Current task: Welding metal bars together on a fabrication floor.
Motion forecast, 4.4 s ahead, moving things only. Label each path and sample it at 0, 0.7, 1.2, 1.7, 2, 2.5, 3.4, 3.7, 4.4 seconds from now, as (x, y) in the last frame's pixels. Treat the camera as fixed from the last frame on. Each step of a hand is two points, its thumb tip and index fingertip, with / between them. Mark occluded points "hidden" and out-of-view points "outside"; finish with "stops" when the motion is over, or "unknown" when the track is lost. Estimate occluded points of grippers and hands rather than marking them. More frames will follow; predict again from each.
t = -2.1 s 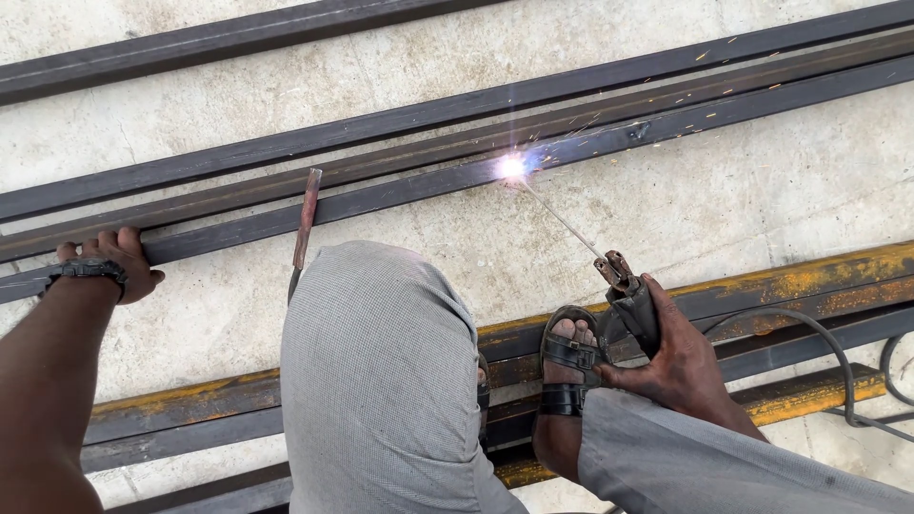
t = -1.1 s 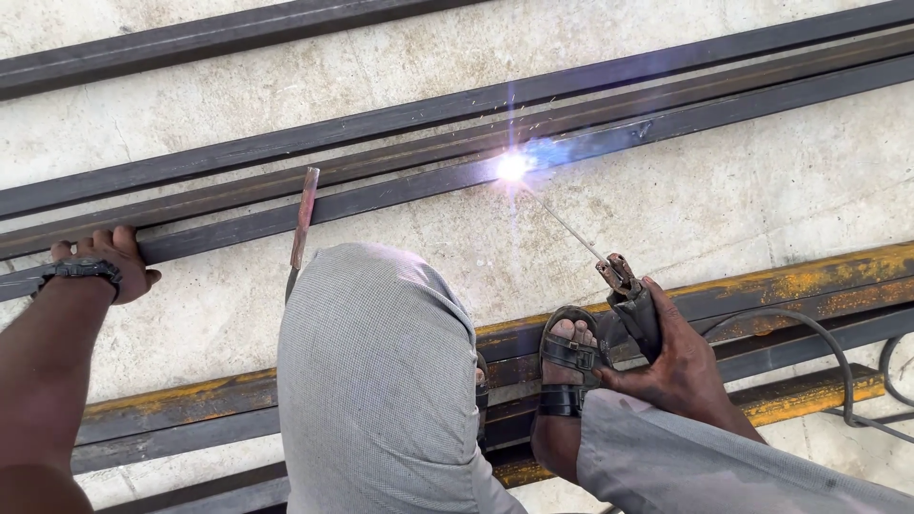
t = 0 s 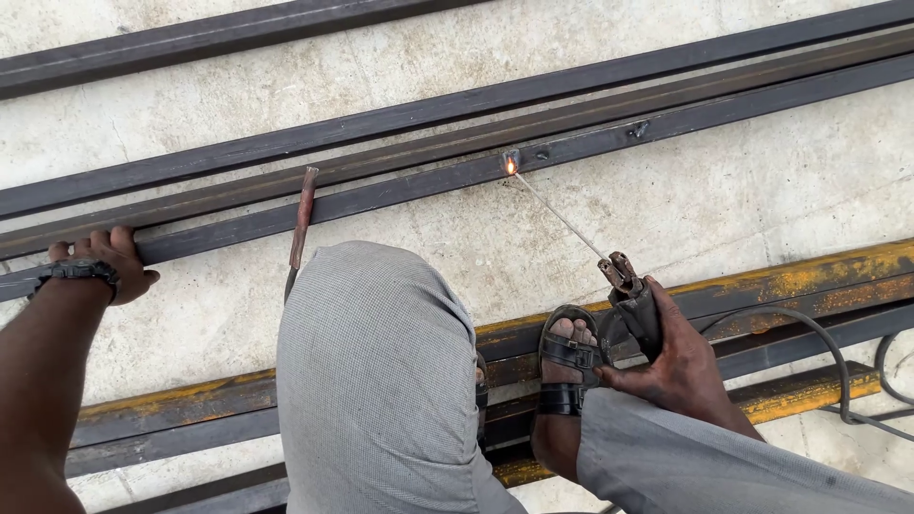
black welding electrode holder with rod: (634, 304) (631, 307) (687, 304) (685, 305) (815, 256) (802, 227) (724, 197) stops
long dark square steel tube with welded joint: (511, 164) (511, 164) (511, 164) (511, 164) (511, 164) (511, 164) (559, 137) (553, 141) (536, 138)
left hand: (153, 274)/(121, 234) (152, 273)/(118, 232) (157, 269)/(122, 229) (156, 262)/(116, 220) (156, 254)/(105, 209) (252, 241)/(225, 198) (206, 239)/(184, 208) (198, 245)/(176, 215) (201, 248)/(195, 210)
right hand: (599, 373)/(654, 276) (595, 375)/(647, 279) (622, 351)/(689, 294) (620, 351)/(678, 301) (746, 276)/(820, 277) (763, 238)/(798, 242) (712, 157)/(727, 113) (715, 153)/(723, 118) (710, 148)/(717, 97)

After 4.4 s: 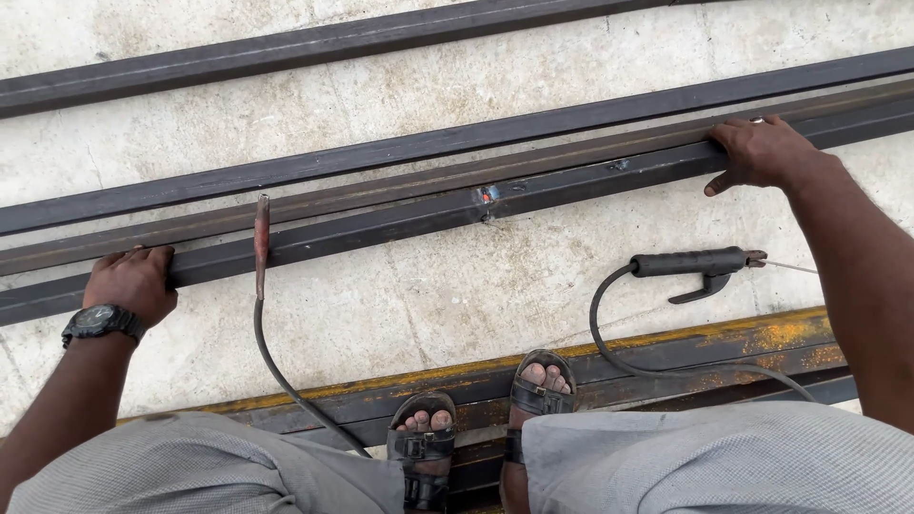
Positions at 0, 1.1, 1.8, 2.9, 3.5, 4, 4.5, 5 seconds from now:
black welding electrode holder with rod: (697, 264) (697, 264) (697, 264) outside (592, 388) (555, 373) stops
long dark square steel tube with welded joint: (486, 203) (486, 206) (481, 202) (456, 220) stops
left hand: (170, 287)/(167, 249) (184, 274)/(173, 248) (179, 281)/(164, 249) (225, 232)/(226, 205) (287, 207)/(279, 185) (271, 201)/(250, 178) (280, 202)/(253, 187) (208, 241)/(189, 228)
right hand: (705, 196)/(715, 140) (699, 184)/(711, 148) (686, 216)/(738, 181) (856, 329)/(877, 305) (593, 378)/(675, 287) (554, 387)/(628, 282) stops

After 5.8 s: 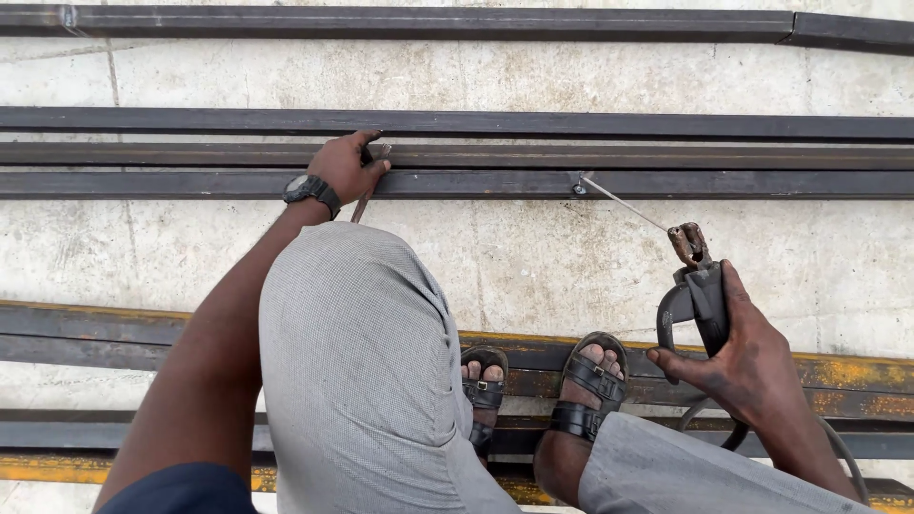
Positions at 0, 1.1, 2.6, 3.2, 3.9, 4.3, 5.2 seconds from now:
ground cable with reddish copper end: (364, 200) (355, 190) (364, 186) (359, 179) stops
left hand: (383, 163)/(368, 135) (299, 201)/(276, 174) (377, 167)/(358, 158) (268, 215)/(265, 180) (291, 209)/(276, 175) stops

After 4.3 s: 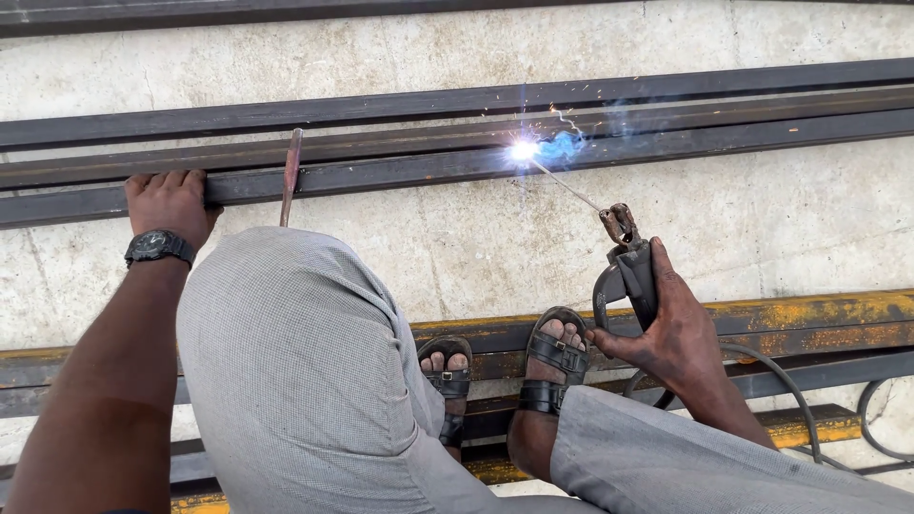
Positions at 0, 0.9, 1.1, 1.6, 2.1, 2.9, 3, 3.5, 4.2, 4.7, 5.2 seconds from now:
black welding electrode holder with rod: (634, 276) (636, 273) (636, 272) (639, 276) (635, 276) (635, 275) (633, 277) (636, 280) (634, 279) (632, 281) (693, 270)
right hand: (596, 340)/(662, 245) (598, 337)/(663, 241) (598, 338)/(664, 242) (599, 339)/(671, 244) (598, 343)/(663, 247) (599, 340)/(664, 245) (599, 342)/(662, 245) (596, 343)/(665, 248) (598, 343)/(663, 249) (595, 344)/(661, 248) (628, 305)/(695, 255)

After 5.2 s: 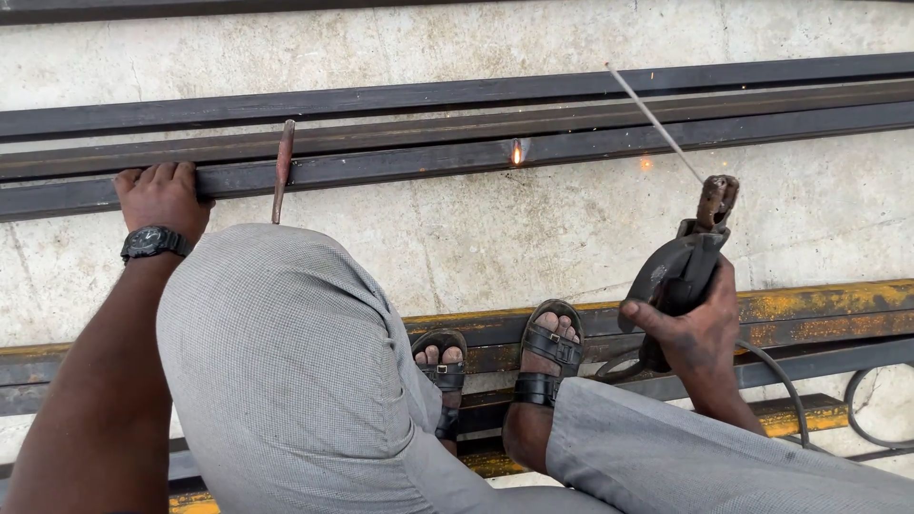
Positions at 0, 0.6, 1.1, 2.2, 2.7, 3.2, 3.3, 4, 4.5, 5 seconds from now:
black welding electrode holder with rod: (690, 268) (725, 225) (720, 242) (727, 220) (727, 220) (727, 220) (727, 220) (731, 219) (804, 209) (816, 235)
left hand: (209, 200)/(188, 175) (211, 211)/(182, 173) (204, 204)/(185, 172) (201, 216)/(186, 182) (185, 212)/(191, 183) (216, 208)/(191, 180) (214, 208)/(190, 181) (216, 199)/(189, 173) (200, 147)/(172, 107) (402, 36)/outside
right hand: (625, 304)/(690, 255) (710, 218)/(751, 224) (696, 216)/(751, 195) (693, 172)/(693, 122) (700, 164)/(708, 123) (678, 159)/(687, 126) (679, 161)/(687, 128) (718, 216)/(761, 215) (797, 191)/(829, 195) (789, 246)/(822, 187)

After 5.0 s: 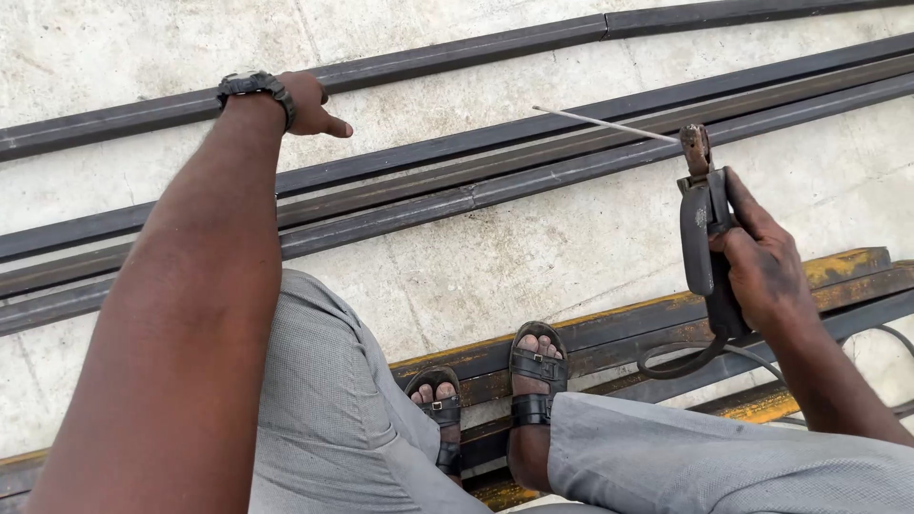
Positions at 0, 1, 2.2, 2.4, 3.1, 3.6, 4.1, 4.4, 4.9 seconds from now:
black welding electrode holder with rod: (710, 228) (559, 272) (551, 274) stops
left hand: (346, 123)/(311, 93) (285, 127)/(245, 113) (284, 127)/(249, 107) (287, 127)/(248, 109) stops
right hand: (721, 241)/(738, 182) (547, 332)/(581, 248) (538, 332)/(574, 249) stops

